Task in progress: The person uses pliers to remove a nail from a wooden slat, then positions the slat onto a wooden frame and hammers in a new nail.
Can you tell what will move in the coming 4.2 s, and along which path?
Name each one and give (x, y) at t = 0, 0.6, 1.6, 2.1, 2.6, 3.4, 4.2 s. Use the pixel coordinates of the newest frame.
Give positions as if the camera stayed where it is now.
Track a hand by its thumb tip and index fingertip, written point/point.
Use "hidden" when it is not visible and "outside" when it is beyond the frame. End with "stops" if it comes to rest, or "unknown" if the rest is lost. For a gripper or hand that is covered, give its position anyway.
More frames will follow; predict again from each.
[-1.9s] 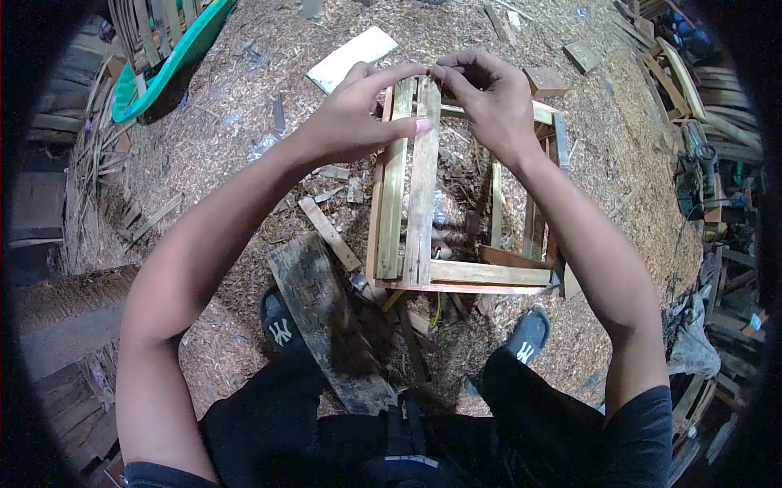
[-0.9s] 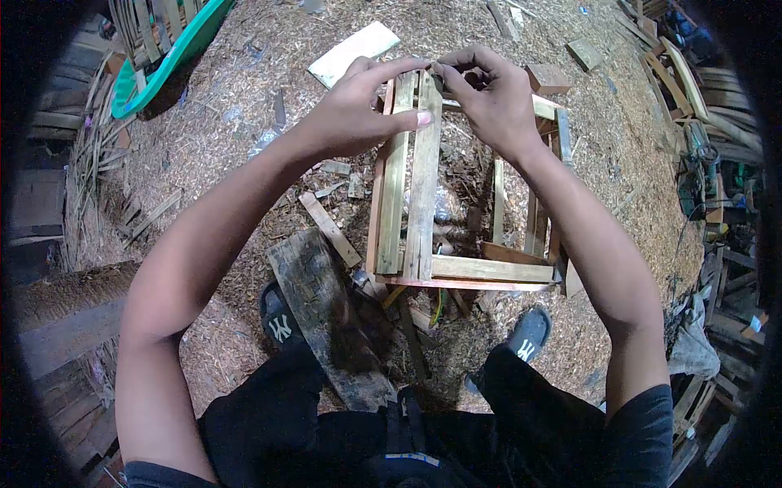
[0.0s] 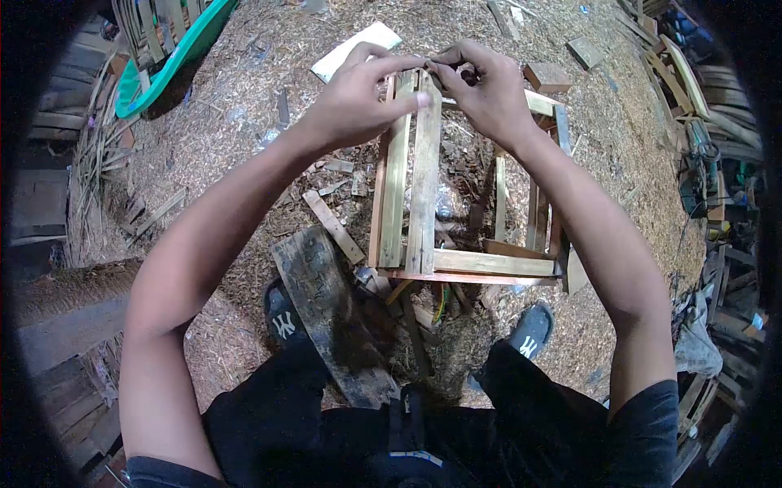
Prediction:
hammer with wooden handle: hidden hidden hidden hidden hidden (462, 314) (532, 317)
green and yellow pliers: (422, 293) (422, 293) (422, 293) (422, 293) (422, 293) (444, 291) (449, 297)
left hand: (422, 108)/(417, 65) (429, 73)/(426, 62) (430, 68)/(425, 65) unknown
right hand: (435, 67)/(439, 62) (448, 60)/(448, 64) (475, 336)/(472, 328) unknown

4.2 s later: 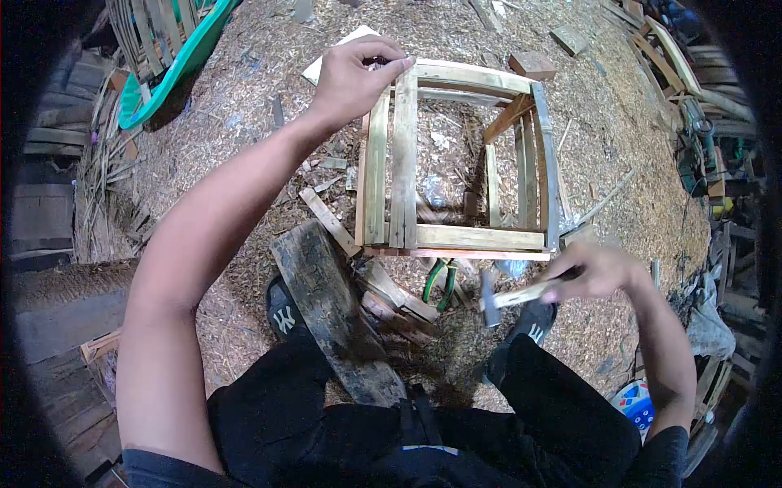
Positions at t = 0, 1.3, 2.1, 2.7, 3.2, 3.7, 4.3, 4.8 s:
hammer with wooden handle: (528, 294) (460, 21) (458, 49) (457, 36) (455, 51) (455, 55) (467, 47) (474, 57)
left hand: (409, 65)/(404, 61) (408, 66)/(403, 61) (407, 81)/(400, 57) (410, 82)/(400, 55) (410, 83)/(396, 56) (409, 82)/(394, 57) (413, 101)/(403, 54) (424, 119)/(406, 54)
right hand: (546, 301)/(535, 293) (505, 68)/(480, 35) (507, 81)/(478, 47) (510, 80)/(476, 42) (509, 84)/(473, 49) (515, 89)/(474, 49) (508, 82)/(484, 48) (508, 88)/(488, 56)

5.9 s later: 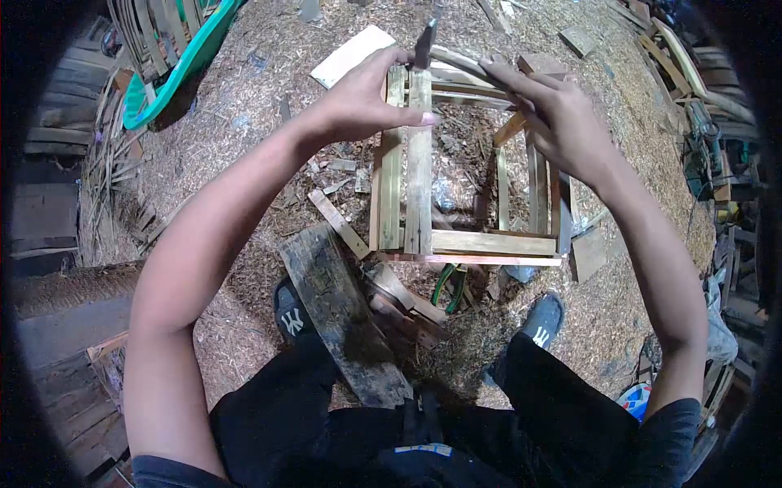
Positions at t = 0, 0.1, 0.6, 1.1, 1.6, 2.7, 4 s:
hammer with wooden handle: (467, 65) (477, 35) (477, 47) (466, 69) (477, 59) (490, 72) (490, 76)
right hand: (527, 89)/(494, 50) (527, 92)/(490, 55) (535, 102)/(497, 54) (516, 111)/(482, 72) (515, 102)/(492, 64) (519, 105)/(501, 73) (516, 103)/(498, 70)

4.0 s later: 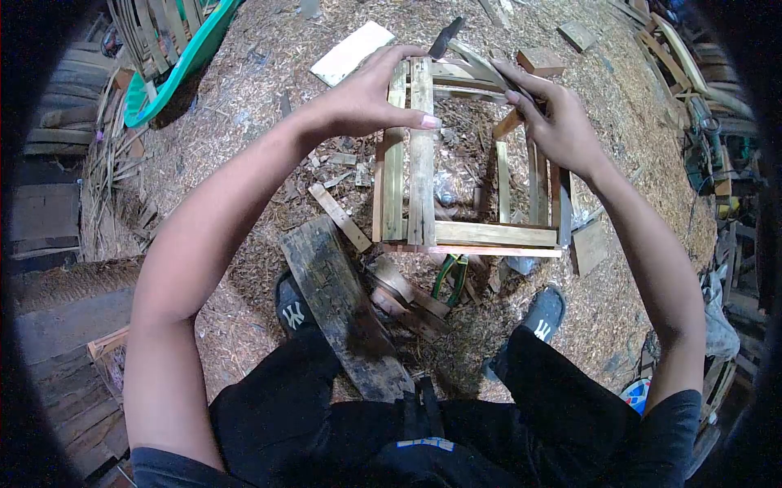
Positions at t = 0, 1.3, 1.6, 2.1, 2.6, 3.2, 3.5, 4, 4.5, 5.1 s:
hammer with wooden handle: (486, 67) (598, 121) (591, 176) (551, 225) (536, 267) stops
left hand: (430, 127)/(420, 49) (341, 166)/(319, 98) (320, 225)/(315, 170) (340, 237)/(335, 195) (332, 249)/(332, 204) (326, 251)/(333, 210) (330, 246)/(336, 205) stops
right hand: (513, 94)/(495, 62) (593, 136)/(587, 127) (580, 169)/(581, 175) (541, 214)/(543, 206) (544, 225)/(546, 218) (523, 261)/(518, 249) (525, 251)/(522, 244) (527, 246)/(532, 251) (522, 244)/(528, 250) (526, 240)/(525, 249)

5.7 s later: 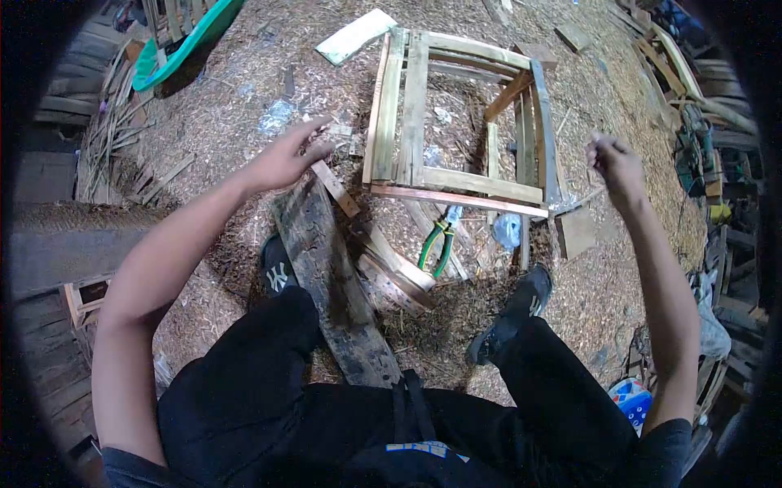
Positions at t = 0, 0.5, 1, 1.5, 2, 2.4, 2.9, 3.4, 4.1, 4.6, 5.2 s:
small metal nail: (591, 148) (479, 137) (402, 153) (400, 161) (398, 161) (399, 165) (404, 164) (404, 170) (406, 169) hidden hidden
left hand: (333, 152)/(329, 120) (420, 122)/(385, 48) (422, 124)/(385, 47) (418, 132)/(384, 51) (418, 133)/(381, 49) (420, 134)/(383, 51) (402, 129)/(391, 77) (385, 168)/(397, 165) (391, 175)/(402, 168) (395, 176)/(405, 168) (379, 176)/(392, 169)
right hand: (592, 140)/(590, 142) (490, 128)/(481, 123) (417, 159)/(409, 148) (413, 162)/(412, 156) (412, 164)/(412, 158) (414, 171)/(409, 163) (421, 179)/(406, 162) (427, 183)/(407, 167) (426, 184)/(411, 169) (553, 123)/(543, 101) (551, 175)/(547, 169)

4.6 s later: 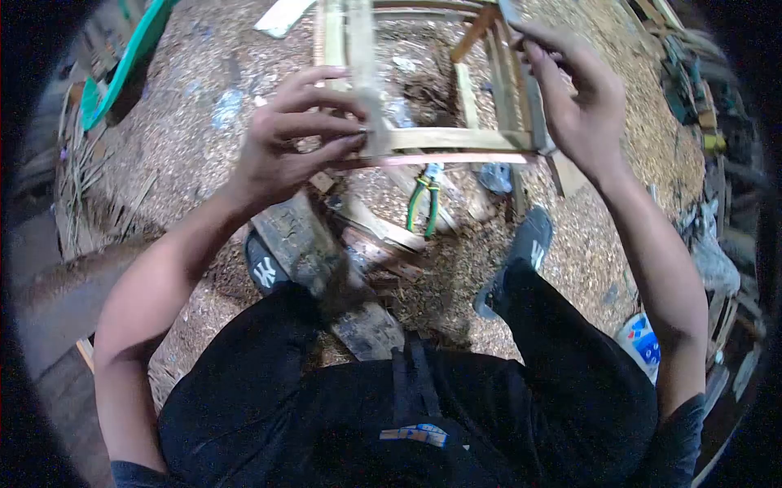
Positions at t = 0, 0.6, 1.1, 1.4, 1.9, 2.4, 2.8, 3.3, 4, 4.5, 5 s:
hammer with wooden handle: (516, 181) (516, 181) (518, 156) (557, 87) (444, 126) (427, 126) (436, 125) (437, 118) (431, 126) (433, 119) (438, 111)
left hand: (351, 144)/(361, 133) (335, 147)/(347, 136) (339, 147)/(350, 136) (349, 149)/(362, 134) (348, 146)/(353, 140) (342, 141)/(349, 138) (340, 141)/(353, 137) (345, 157)/(351, 136) (349, 160)/(354, 142) (345, 160)/(359, 135) (346, 149)/(359, 133)
right hand: (530, 52)/(513, 27) (535, 111)/(529, 104) (501, 137)/(507, 137) (554, 103)/(555, 94) (520, 173)/(468, 120) (516, 169)/(456, 112) (528, 173)/(456, 122) (518, 171)/(462, 115) (509, 172)/(453, 123) (508, 168)/(455, 115) (510, 157)/(467, 107)

